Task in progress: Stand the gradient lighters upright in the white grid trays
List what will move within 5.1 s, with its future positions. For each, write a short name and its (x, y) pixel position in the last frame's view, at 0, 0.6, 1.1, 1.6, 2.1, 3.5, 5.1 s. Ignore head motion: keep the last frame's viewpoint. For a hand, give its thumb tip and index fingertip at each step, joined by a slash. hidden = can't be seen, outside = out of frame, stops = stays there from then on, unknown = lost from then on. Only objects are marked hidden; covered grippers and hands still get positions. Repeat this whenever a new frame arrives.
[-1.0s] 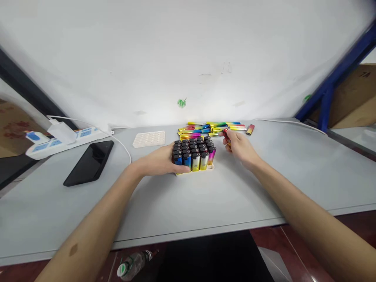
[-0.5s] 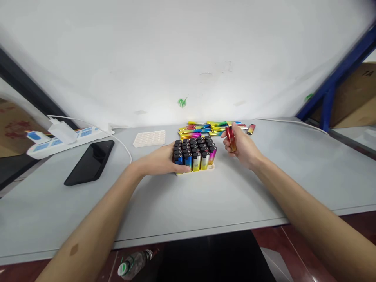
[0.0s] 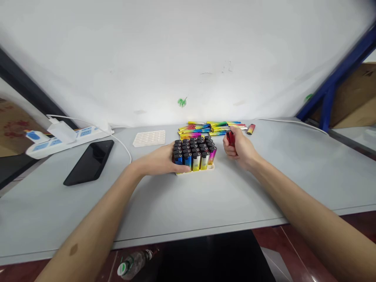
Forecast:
red-yellow gradient lighter: (231, 139) (231, 140) (228, 142) (227, 143) (224, 147) (214, 157) (213, 159)
right hand: (229, 127)/(229, 144) (227, 131)/(230, 144) (224, 129)/(230, 147) (223, 133)/(228, 148) (219, 135)/(218, 147) (219, 156)/(218, 153) (241, 136)/(251, 133)

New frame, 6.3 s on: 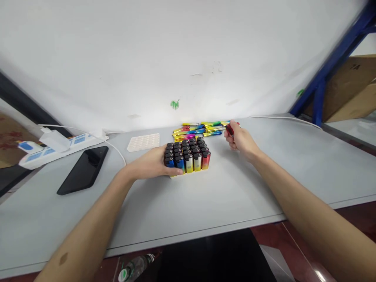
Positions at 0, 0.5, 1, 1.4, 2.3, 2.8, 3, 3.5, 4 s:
red-yellow gradient lighter: (206, 160) (206, 160) (206, 160) (205, 160) hidden hidden (152, 137) stops
red-yellow gradient lighter: (230, 131) (228, 136) (223, 140) (214, 144) (158, 132) (190, 118) (218, 127) (225, 138) (225, 135)
white grid tray full of lighters: (187, 157) (187, 157) (187, 157) (187, 158) (145, 143) (140, 136) stops
white grid tray: (143, 143) (143, 143) (143, 143) (146, 142) (155, 121) (163, 103) (210, 155) (212, 171) (209, 172)
left hand: (185, 172)/(182, 155) (186, 172)/(184, 153) (183, 176)/(183, 153) (154, 154)/(153, 139) unknown
right hand: (228, 119)/(226, 137) (228, 118)/(224, 139) (221, 123)/(220, 143) (205, 162)/(197, 143) (146, 147)/(159, 136) (187, 119)/(188, 126) (215, 123)/(211, 129) (223, 121)/(220, 136) (221, 123)/(218, 132)

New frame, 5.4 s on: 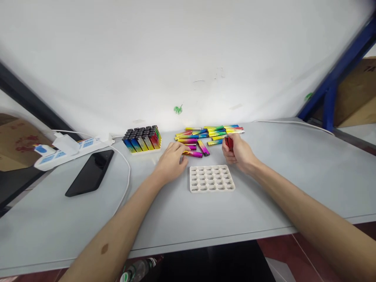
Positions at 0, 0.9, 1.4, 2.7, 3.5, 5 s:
red-yellow gradient lighter: (230, 143) (195, 161) (191, 162) stops
magenta-yellow gradient lighter: (193, 154) (190, 155) (193, 150) (224, 145) (225, 145) (201, 160)
magenta-yellow gradient lighter: (190, 148) (190, 148) hidden (185, 153) stops
right hand: (226, 134)/(229, 149) (195, 159)/(194, 154) (191, 166)/(194, 167) (224, 127)/(223, 150) (222, 134)/(225, 152) (197, 161)/(200, 155)

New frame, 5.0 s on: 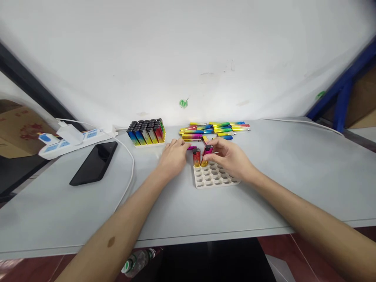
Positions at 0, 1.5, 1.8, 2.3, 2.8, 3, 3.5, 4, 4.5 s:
magenta-yellow gradient lighter: (191, 148) (232, 132) (232, 139) (235, 140) (236, 138) (236, 139) (223, 144) (213, 153) (214, 155)
magenta-yellow gradient lighter: (207, 141) (210, 145) (208, 147) (203, 149) (195, 146) (195, 145) (198, 147) (196, 141) (201, 142)
left hand: (183, 152)/(191, 147) (198, 151)/(210, 144) (202, 151)/(211, 147) (200, 151)/(206, 151) (195, 152)/(199, 150) (194, 152)/(195, 148) (192, 152)/(193, 147) (196, 142)/(194, 137) (199, 143)/(199, 136)
right hand: (204, 155)/(206, 149) (229, 126)/(227, 132) (234, 122)/(231, 145) (232, 131)/(236, 146) (236, 125)/(237, 145) (234, 130)/(237, 145) (222, 133)/(219, 144) (211, 151)/(213, 149) (220, 138)/(215, 144)

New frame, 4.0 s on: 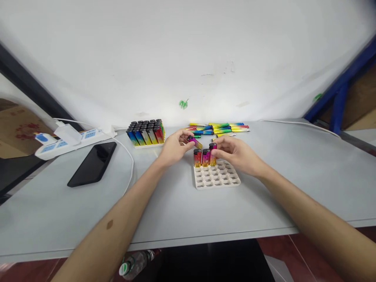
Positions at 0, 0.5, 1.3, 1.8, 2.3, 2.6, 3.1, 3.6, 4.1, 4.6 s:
magenta-yellow gradient lighter: (196, 142) (201, 143) (234, 132) (235, 135) (241, 136) (239, 138) (237, 139) (227, 143) (220, 154) (221, 159)
left hand: (196, 143)/(194, 138) (199, 144)/(198, 136) (182, 144)/(187, 146) (187, 150)/(192, 148) (187, 147)/(190, 147) (187, 144)/(190, 144) (188, 143)/(192, 141) stops
right hand: (211, 152)/(212, 150) (219, 140)/(215, 145) (230, 133)/(230, 136) (237, 122)/(231, 141) (238, 127)/(242, 143) (237, 125)/(240, 145) (234, 129)/(240, 147) (225, 131)/(222, 142) (216, 143)/(221, 144) (224, 150)/(226, 152)

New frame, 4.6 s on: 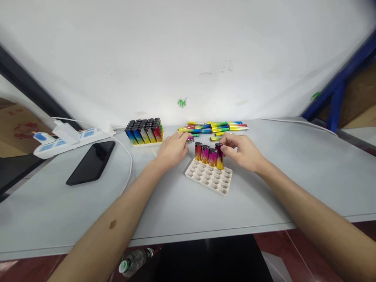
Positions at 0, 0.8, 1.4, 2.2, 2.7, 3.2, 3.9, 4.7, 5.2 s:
red-yellow gradient lighter: (198, 151) (198, 151) (198, 151) (198, 151) (198, 151) (198, 151) (192, 153) (191, 154) (188, 152)
magenta-yellow gradient lighter: (205, 154) (205, 154) (205, 154) (205, 154) (205, 154) (205, 154) (200, 152) (198, 153) (195, 150)
magenta-yellow gradient lighter: (213, 157) (213, 157) (213, 157) (213, 157) (213, 157) (213, 157) (208, 152) (207, 152) (203, 149)
magenta-yellow gradient lighter: (219, 157) (220, 157) (222, 162) (220, 161) (220, 161) (220, 161) (215, 151) (214, 150) (211, 149)
silver-yellow gradient lighter: (190, 140) (190, 141) (190, 141) (191, 142) (203, 140) (237, 135) (237, 136) (231, 139) (218, 146)
left hand: (186, 143)/(191, 139) (186, 145)/(192, 140) (186, 145)/(192, 141) (190, 144)/(195, 139) (194, 146)/(203, 139) (208, 149)/(208, 139) (209, 156)/(204, 149) (206, 164)/(197, 160) (204, 161)/(200, 154)
right hand: (222, 148)/(223, 150) (220, 156)/(216, 147) (217, 162)/(215, 150) (215, 144)/(216, 149) (206, 141)/(206, 139) (236, 119)/(233, 130) (234, 127)/(237, 141) (230, 124)/(224, 139) (218, 139)/(221, 144)

